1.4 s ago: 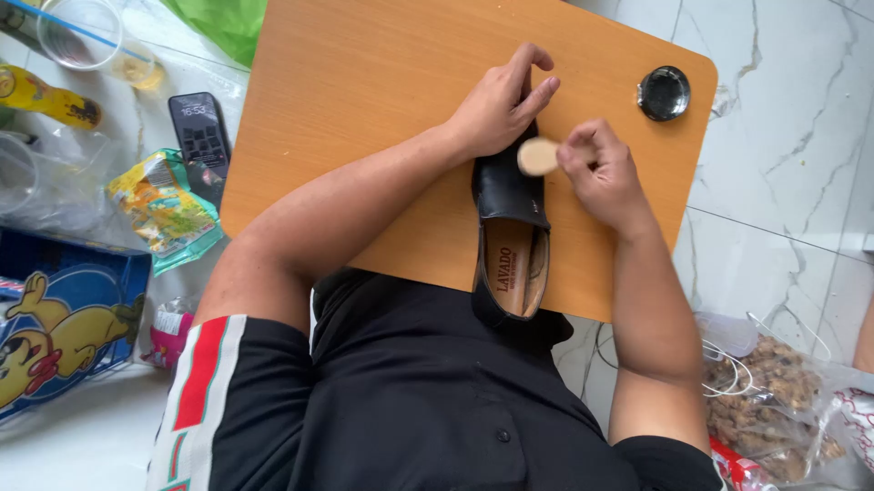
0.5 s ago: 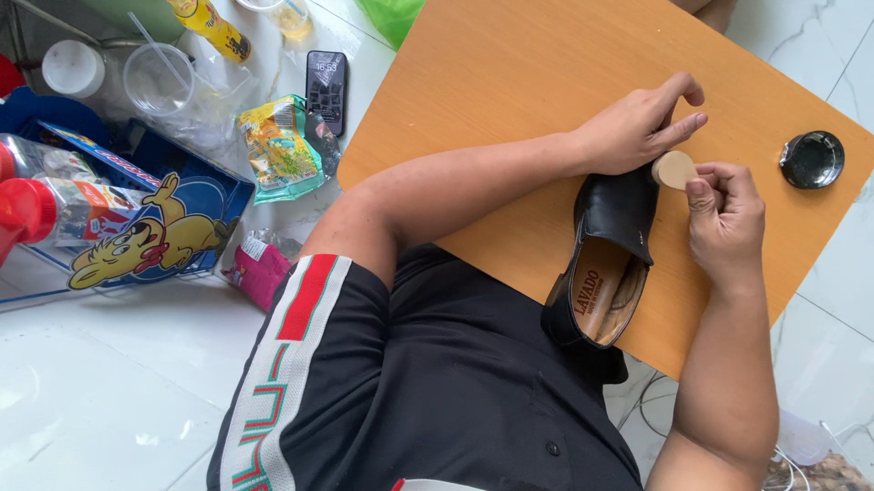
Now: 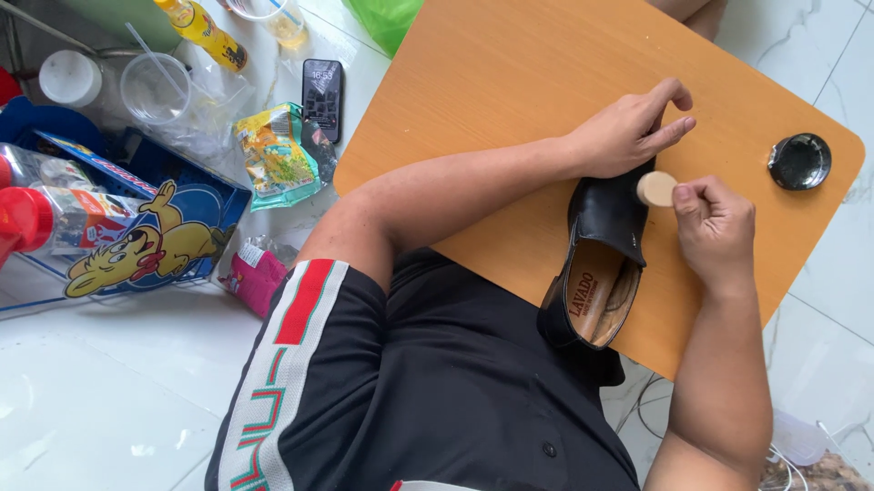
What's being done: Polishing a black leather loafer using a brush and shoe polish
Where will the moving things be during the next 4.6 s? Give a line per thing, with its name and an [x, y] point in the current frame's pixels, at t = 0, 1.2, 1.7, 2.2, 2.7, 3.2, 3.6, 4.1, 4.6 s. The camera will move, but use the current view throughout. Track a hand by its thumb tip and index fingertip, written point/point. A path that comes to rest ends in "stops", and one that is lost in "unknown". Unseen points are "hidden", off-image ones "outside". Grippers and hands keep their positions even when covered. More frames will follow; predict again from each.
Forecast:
small wooden shoe brush: [668, 192] [677, 188] [693, 183] [653, 224] [654, 227] [667, 215] [652, 234] [674, 197] [670, 203]
left hand: [686, 127]/[678, 108] [687, 128]/[680, 112] [707, 121]/[703, 105] [689, 132]/[690, 114] [696, 129]/[698, 117] [690, 132]/[690, 121] [695, 127]/[697, 113] [693, 125]/[693, 107] [699, 124]/[701, 105]
right hand: [679, 187]/[680, 204] [693, 185]/[689, 202] [711, 178]/[706, 196] [664, 214]/[665, 235] [672, 221]/[675, 241] [684, 212]/[691, 239] [667, 226]/[672, 247] [686, 194]/[688, 227] [688, 193]/[678, 227]

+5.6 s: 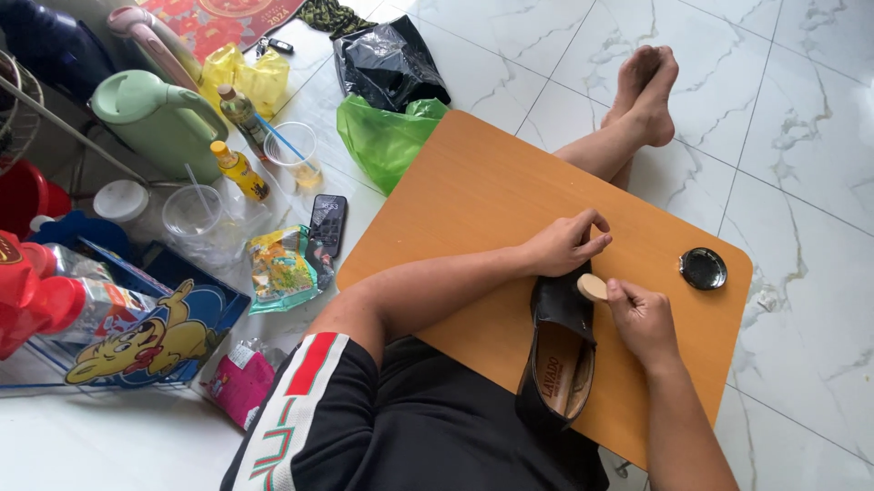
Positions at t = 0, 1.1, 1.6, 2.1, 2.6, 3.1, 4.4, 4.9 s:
small wooden shoe brush: [601, 291] [592, 322] [598, 294] [595, 323] [587, 323] [585, 317] [587, 329] [599, 302]
right hand: [612, 286]/[616, 315] [596, 308]/[611, 332] [607, 285]/[617, 315] [593, 310]/[612, 336] [588, 314]/[598, 334] [595, 312]/[595, 317] [592, 319]/[611, 338] [608, 293]/[621, 322]

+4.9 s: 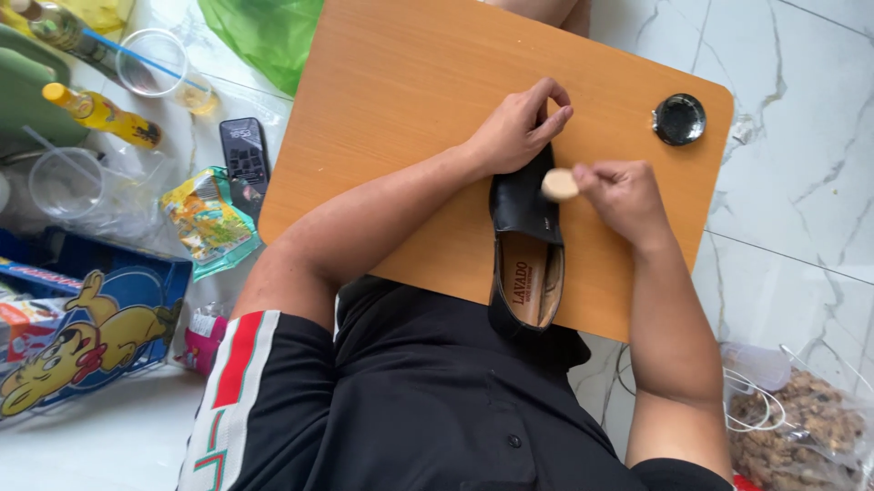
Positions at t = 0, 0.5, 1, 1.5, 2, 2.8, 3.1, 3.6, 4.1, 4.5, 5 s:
small wooden shoe brush: [569, 183] [566, 189] [563, 200] [552, 225] [549, 233] [547, 231] [547, 207] [547, 222] [554, 212] [558, 202] [565, 200]
right hand: [579, 171]/[596, 202] [575, 175]/[596, 203] [571, 196]/[582, 210] [555, 214]/[574, 232] [549, 222]/[573, 239] [548, 218]/[567, 236] [551, 201]/[571, 220] [552, 210]/[572, 228] [558, 198]/[582, 222] [563, 189]/[577, 216] [573, 186]/[602, 215]

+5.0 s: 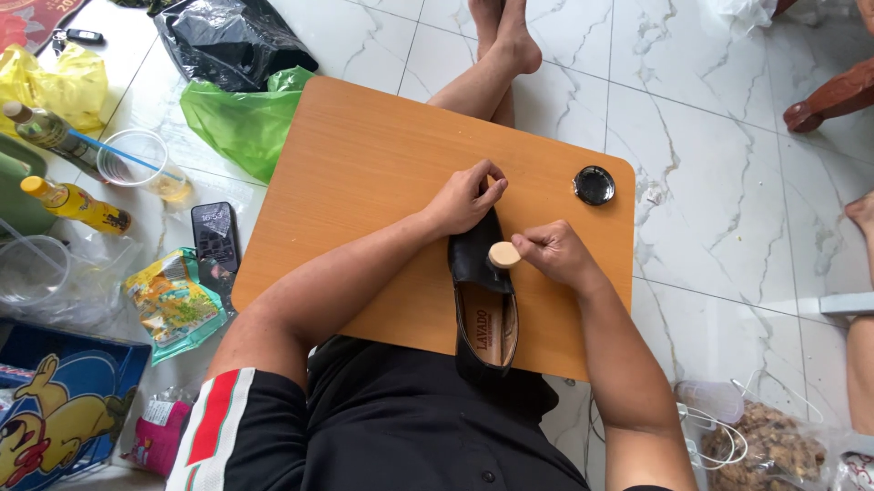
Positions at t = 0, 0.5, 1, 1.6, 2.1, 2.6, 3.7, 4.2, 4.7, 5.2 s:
small wooden shoe brush: [512, 252] [505, 268] [504, 272] [496, 284] [498, 277] [506, 268] [514, 250] [516, 254] stops
right hand: [516, 241]/[543, 262] [506, 260]/[534, 276] [503, 262]/[531, 277] [495, 274]/[522, 287] [500, 265]/[523, 279] [508, 260]/[532, 275] [518, 242]/[541, 261] [523, 243]/[539, 256] [517, 252]/[532, 260] [509, 258]/[534, 259]

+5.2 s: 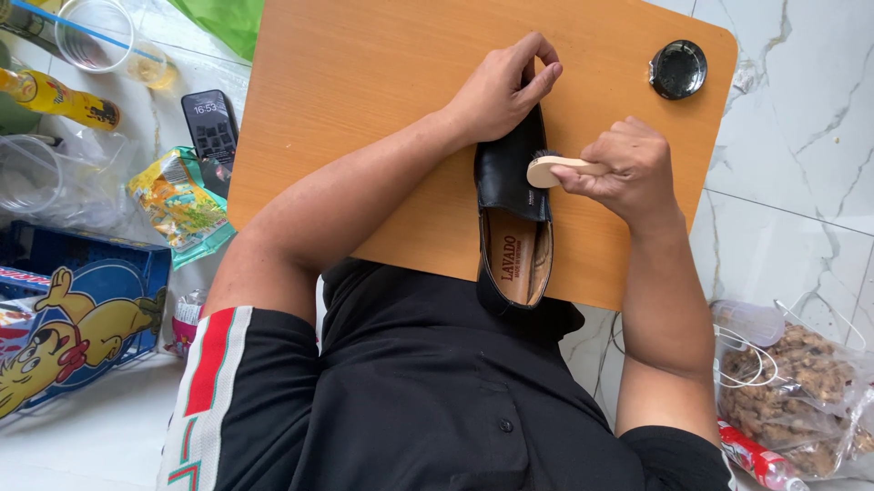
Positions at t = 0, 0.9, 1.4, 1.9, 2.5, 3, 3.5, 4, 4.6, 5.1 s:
small wooden shoe brush: [560, 169] [552, 182] [554, 180] [557, 181] [565, 179] [562, 181] [562, 179] [561, 188] [557, 190] [555, 183]
right hand: [554, 165]/[588, 169] [542, 181]/[584, 188] [553, 178]/[588, 185] [556, 180]/[591, 184] [570, 177]/[596, 184] [558, 177]/[597, 180] [559, 175]/[595, 179] [554, 185]/[594, 188] [552, 187]/[591, 190] [548, 178]/[588, 189]

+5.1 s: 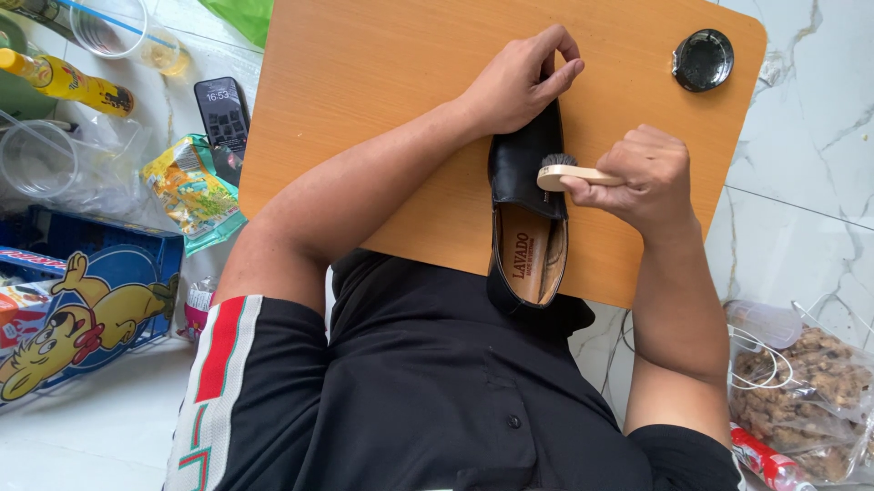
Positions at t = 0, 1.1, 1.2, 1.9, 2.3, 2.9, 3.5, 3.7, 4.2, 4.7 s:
small wooden shoe brush: [571, 175] [571, 184] [570, 185] [574, 180] [568, 181] [574, 142] [579, 135] [580, 134] [561, 223] [562, 211]
right hand: [563, 169]/[605, 181] [566, 176]/[608, 186] [565, 180]/[608, 189] [571, 176]/[611, 180] [564, 174]/[605, 182] [571, 132]/[599, 124] [586, 122]/[591, 135] [591, 120]/[609, 150] [545, 247]/[589, 212] [543, 225]/[597, 208]

